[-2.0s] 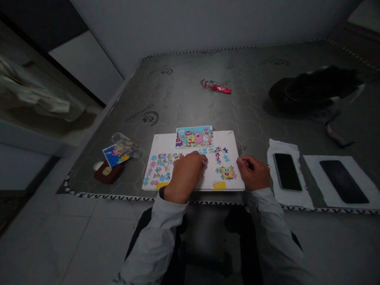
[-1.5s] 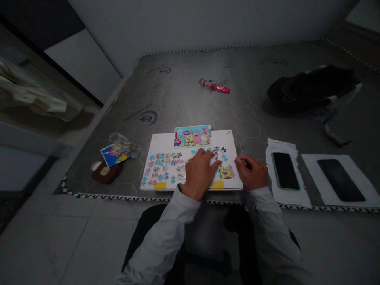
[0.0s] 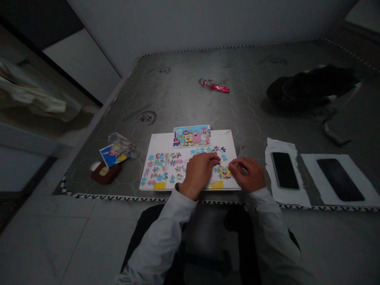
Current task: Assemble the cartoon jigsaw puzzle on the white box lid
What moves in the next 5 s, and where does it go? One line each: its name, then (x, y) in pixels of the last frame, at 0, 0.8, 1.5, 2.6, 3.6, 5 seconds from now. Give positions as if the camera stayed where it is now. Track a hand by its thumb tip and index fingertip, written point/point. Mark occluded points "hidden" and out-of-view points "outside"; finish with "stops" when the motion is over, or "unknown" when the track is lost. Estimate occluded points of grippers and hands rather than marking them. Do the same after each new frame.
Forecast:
right hand: (229, 165)/(231, 165) (224, 170)/(227, 169) (223, 170)/(227, 169) (224, 170)/(227, 170) (224, 170)/(227, 170) (223, 172)/(222, 169)

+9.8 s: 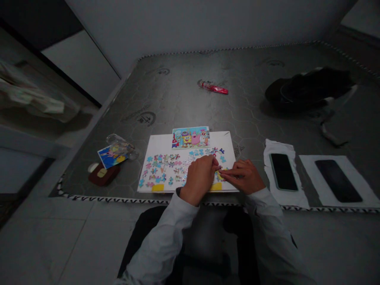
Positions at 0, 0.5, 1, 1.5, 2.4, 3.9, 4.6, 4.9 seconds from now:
left hand: (217, 167)/(216, 167) (216, 166)/(220, 166) (217, 166)/(218, 167) (218, 165)/(218, 167) (219, 166)/(219, 167) (218, 164)/(217, 166) (215, 157)/(218, 156) (213, 158)/(214, 159)

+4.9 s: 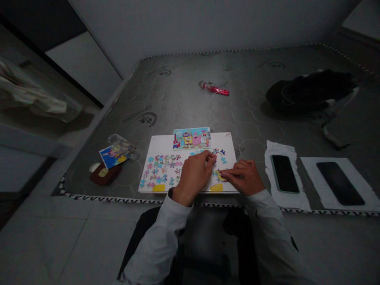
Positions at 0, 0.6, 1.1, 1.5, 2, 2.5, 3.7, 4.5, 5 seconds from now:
small blue-purple jigsaw piece: (214, 158) (214, 158) (221, 165) (219, 165) stops
left hand: (214, 159)/(215, 159) (213, 159)/(213, 160) (218, 165)/(219, 166) (216, 163)/(214, 167) (216, 165)/(212, 168) (217, 165)/(213, 168) (217, 169)/(216, 164) (217, 168)/(216, 167) (214, 164)/(217, 163)
right hand: (221, 174)/(221, 173) (222, 171)/(221, 171) (225, 164)/(226, 168) (223, 162)/(225, 166) (222, 164)/(223, 166) (221, 164)/(224, 166) (227, 162)/(224, 166) (224, 167)/(224, 177) (224, 167)/(221, 175)

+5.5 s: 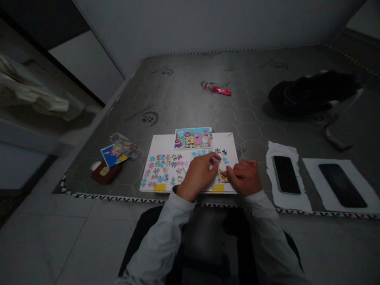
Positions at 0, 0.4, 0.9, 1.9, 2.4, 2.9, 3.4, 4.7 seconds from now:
left hand: (218, 163)/(221, 159) (220, 163)/(219, 163) (219, 165)/(219, 166) (212, 162)/(212, 161) (188, 161)/(188, 159) (172, 162)/(171, 160) (157, 162)/(158, 161) (158, 163)/(157, 160)
right hand: (226, 168)/(224, 176) (225, 168)/(224, 177) (226, 168)/(225, 177) (231, 168)/(222, 173) (235, 165)/(224, 168) (250, 159)/(236, 160) (251, 157)/(237, 156) (247, 157)/(236, 157)

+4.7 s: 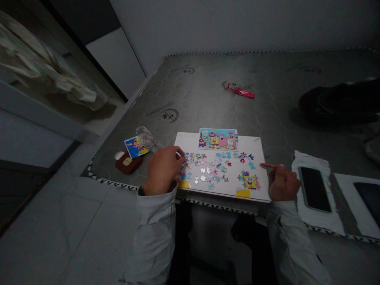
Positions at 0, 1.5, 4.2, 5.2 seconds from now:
small pale multicolored jigsaw piece: hidden hidden (207, 168) (257, 172)
left hand: (184, 160)/(183, 157) (188, 167)/(187, 161) (205, 165)/(207, 164) (243, 164)/(245, 165)

